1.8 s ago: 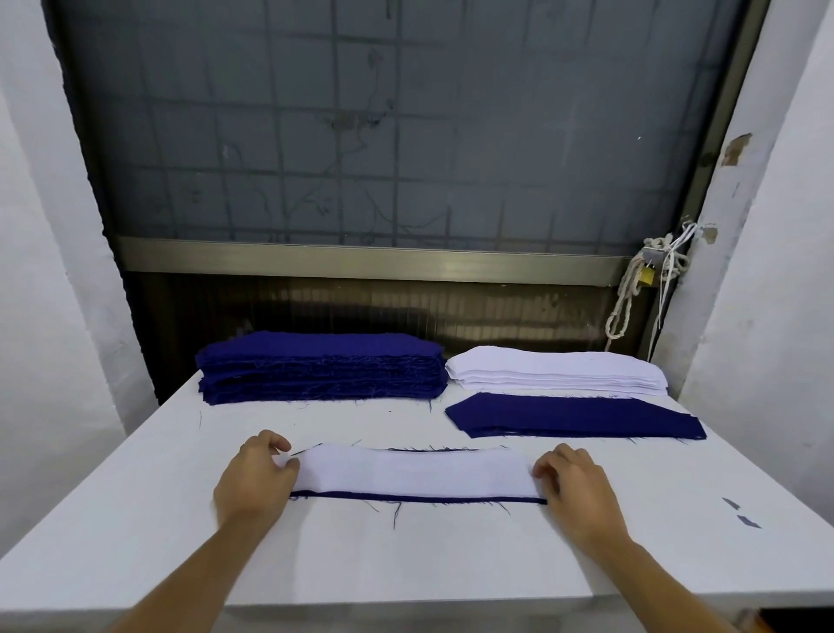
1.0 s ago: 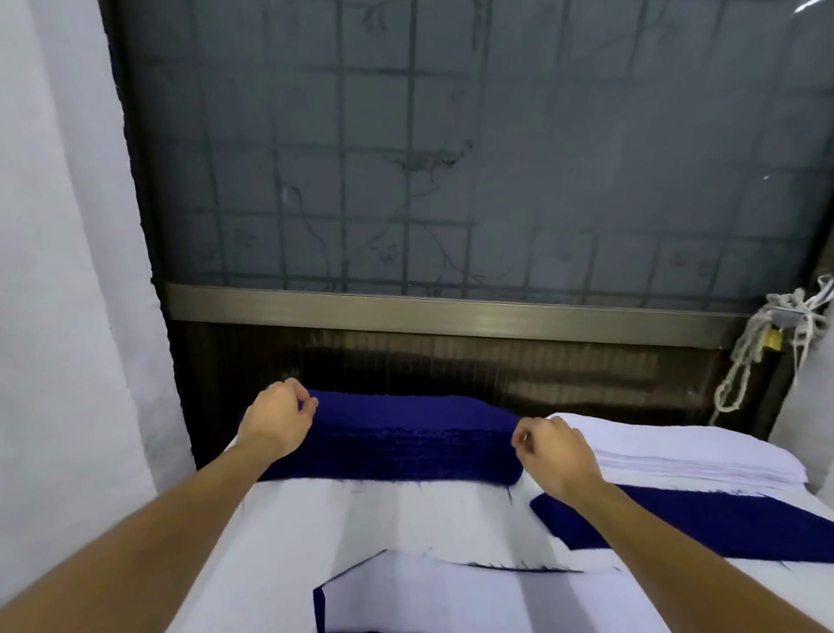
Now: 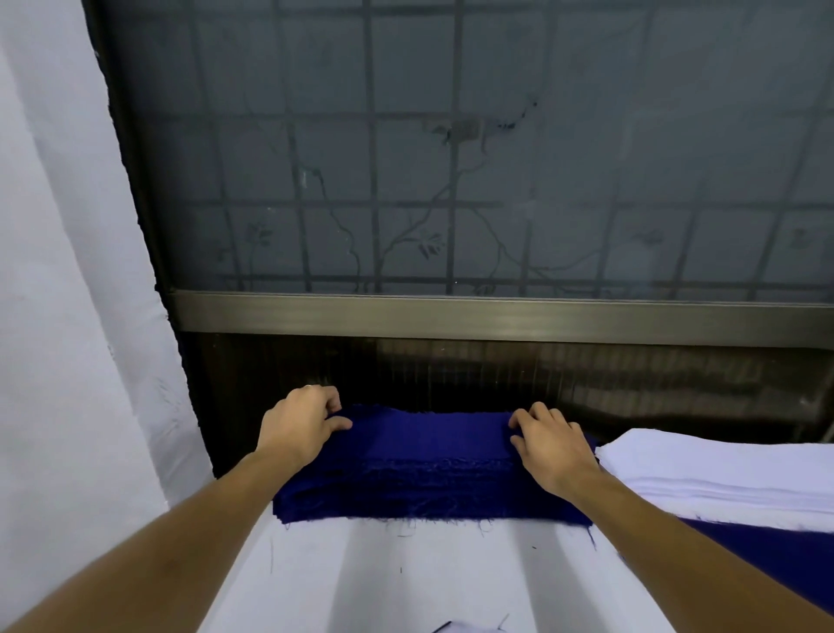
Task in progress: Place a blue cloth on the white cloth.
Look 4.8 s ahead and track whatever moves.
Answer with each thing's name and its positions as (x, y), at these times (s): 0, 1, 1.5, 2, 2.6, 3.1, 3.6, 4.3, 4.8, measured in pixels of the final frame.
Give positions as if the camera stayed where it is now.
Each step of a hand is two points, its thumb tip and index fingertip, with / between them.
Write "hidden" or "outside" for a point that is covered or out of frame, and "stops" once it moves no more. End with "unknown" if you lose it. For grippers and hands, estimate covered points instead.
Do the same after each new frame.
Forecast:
white cloth strip: (467, 628) (467, 628) (467, 628) (467, 628) (467, 628) (467, 628) (467, 628) outside (802, 606)
blue cloth strip: (437, 436) (441, 424) (511, 508) (588, 594) outside outside outside (599, 626) (720, 534)
left hand: (347, 420)/(337, 415) (353, 365)/(339, 363) (356, 464)/(340, 466) (424, 570)/(403, 597) (434, 623)/outside outside outside outside (634, 508)/(626, 497)
right hand: (514, 431)/(510, 415) (518, 434)/(524, 412) (696, 569)/(716, 576) outside outside outside outside outside outside

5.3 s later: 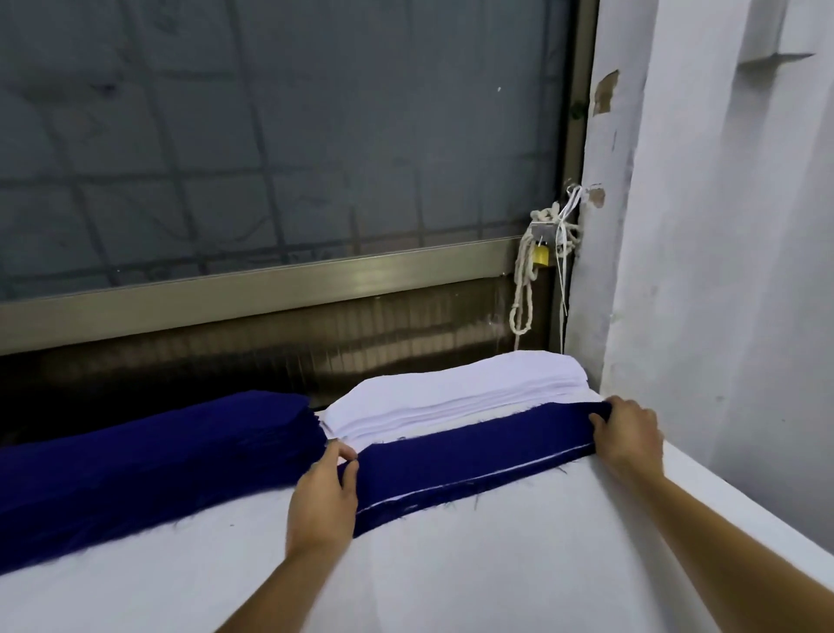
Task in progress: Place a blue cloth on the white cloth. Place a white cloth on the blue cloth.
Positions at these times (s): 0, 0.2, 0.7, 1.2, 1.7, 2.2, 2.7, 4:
blue cloth strip: (472, 450) (472, 452) (466, 453) (486, 449) (498, 440) stops
blue cloth strip: (143, 437) (143, 437) (143, 437) (143, 437) (143, 437) (122, 449) (130, 447) (34, 473)
left hand: (349, 462)/(355, 467) (349, 469)/(353, 475) (342, 470)/(347, 474) (339, 470)/(340, 466) outside outside outside outside
right hand: (602, 416)/(607, 414) (609, 420)/(612, 407) (595, 419)/(581, 422) (500, 419)/(495, 414) (265, 411)/(259, 420) (196, 418)/(208, 409) (199, 419)/(194, 396) (17, 429)/(25, 423)

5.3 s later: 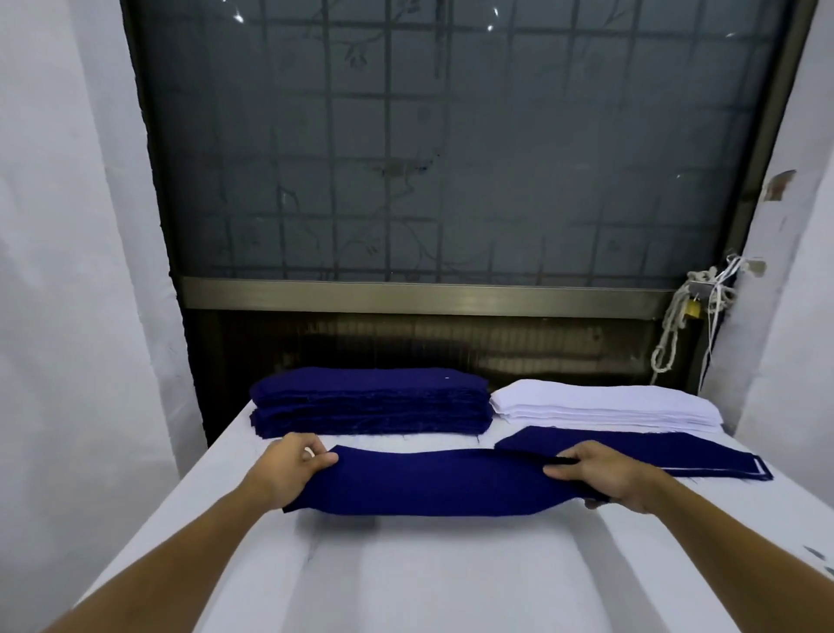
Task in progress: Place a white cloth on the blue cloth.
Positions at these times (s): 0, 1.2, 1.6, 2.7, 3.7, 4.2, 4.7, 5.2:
blue cloth strip: (437, 482) (469, 523) (469, 538) stops
white cloth strip: (606, 398) (606, 398) (606, 398) (618, 399) (514, 393) (470, 477) (467, 515) (466, 516)
left hand: (333, 449)/(327, 462) (345, 459)/(321, 469) (480, 382)/(472, 390) (547, 377)/(546, 373) (453, 365)/(444, 374) (357, 444)/(351, 456) (344, 480)/(335, 500) (341, 485)/(332, 500)
right hand: (541, 469)/(554, 485) (600, 490)/(600, 497) (592, 408)/(595, 421) (557, 382)/(556, 371) (567, 405)/(573, 403) (575, 481)/(614, 489) (582, 506)/(614, 527) (600, 506)/(614, 529)

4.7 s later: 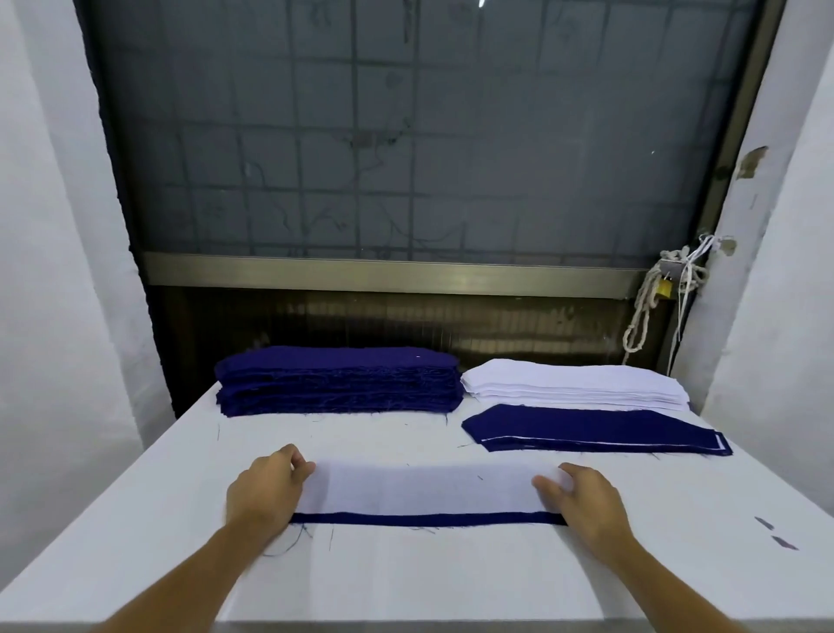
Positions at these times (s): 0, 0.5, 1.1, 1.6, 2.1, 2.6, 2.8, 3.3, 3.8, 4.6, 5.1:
white cloth strip: (576, 376) (576, 376) (576, 376) (576, 376) (576, 376) (576, 376) (592, 368) (591, 367) (596, 365) (494, 360) (425, 444)
left hand: (305, 456)/(294, 475) (301, 461)/(290, 475) (289, 465)/(289, 476) (384, 381)/(387, 381) (496, 360)/(488, 369) (502, 361)/(493, 364) (509, 362)/(505, 364) (534, 375)/(531, 357) (546, 365)/(537, 360) (425, 342)/(415, 348) (320, 411)/(297, 432)
right hand: (541, 480)/(571, 500) (559, 480)/(570, 501) (562, 482)/(556, 483) (564, 415)/(560, 409) (553, 365)/(554, 364) (544, 369)/(545, 361) (537, 370)/(538, 348) (535, 368)/(529, 356) (539, 362)/(533, 345) (531, 383)/(550, 383) (513, 446)/(523, 460)

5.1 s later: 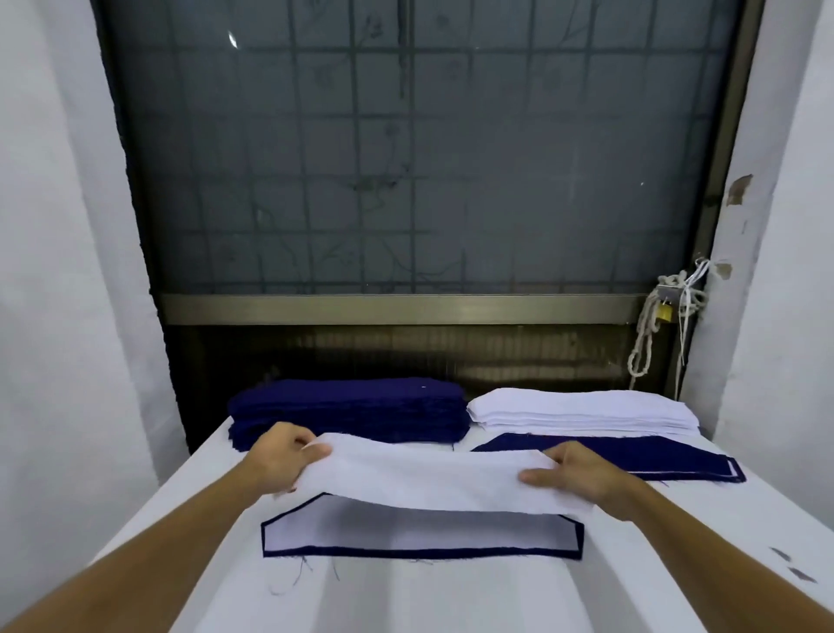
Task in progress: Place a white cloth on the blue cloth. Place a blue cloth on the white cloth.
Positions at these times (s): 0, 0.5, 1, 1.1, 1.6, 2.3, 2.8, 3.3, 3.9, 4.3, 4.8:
white cloth strip: (430, 476) (425, 522) (424, 525) stops
blue cloth strip: (347, 390) (347, 390) (347, 390) (347, 390) (347, 390) (347, 390) (351, 397) (353, 396) (352, 395) (337, 395) (328, 381)
left hand: (328, 446)/(306, 467) (304, 500)/(300, 515) (300, 505)/(292, 507) (294, 507)/(290, 507) (290, 479)/(291, 470) (287, 379)/(286, 380) (290, 388)/(285, 379) (286, 373)/(284, 372) (286, 363)/(284, 369) (290, 360)/(293, 357) (296, 322)/(296, 321)
right hand: (517, 477)/(528, 491) (535, 507)/(565, 529) (560, 506)/(556, 516) (566, 508)/(555, 510) (558, 485)/(544, 473) (432, 377)/(429, 379) (393, 378)/(391, 375) (391, 380)/(388, 376) (373, 383)/(369, 375) (346, 373)/(343, 355) (327, 352)/(326, 351)

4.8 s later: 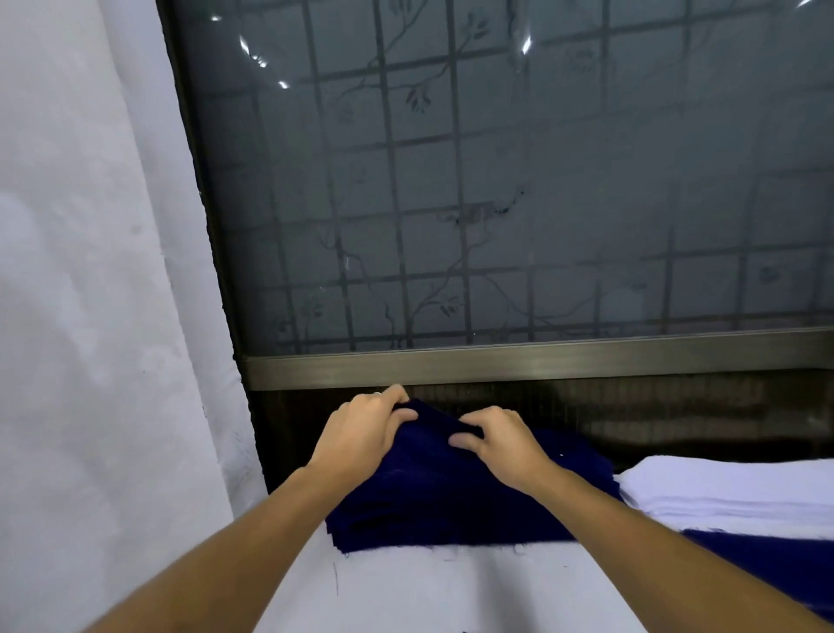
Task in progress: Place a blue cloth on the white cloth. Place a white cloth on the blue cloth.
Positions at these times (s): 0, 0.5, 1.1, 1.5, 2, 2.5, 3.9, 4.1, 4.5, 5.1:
blue cloth strip: (450, 470) (518, 492) outside outside outside outside outside outside outside outside
left hand: (413, 403)/(410, 399) (409, 418)/(407, 427) (412, 543)/(409, 566) (442, 606)/outside outside outside (676, 539)/(666, 550) (684, 546)/(672, 553) (677, 547)/(672, 545) (542, 467)/(543, 470)
right hand: (448, 436)/(444, 431) (609, 495)/(610, 486) outside outside outside outside outside outside outside (722, 498)/(716, 502)

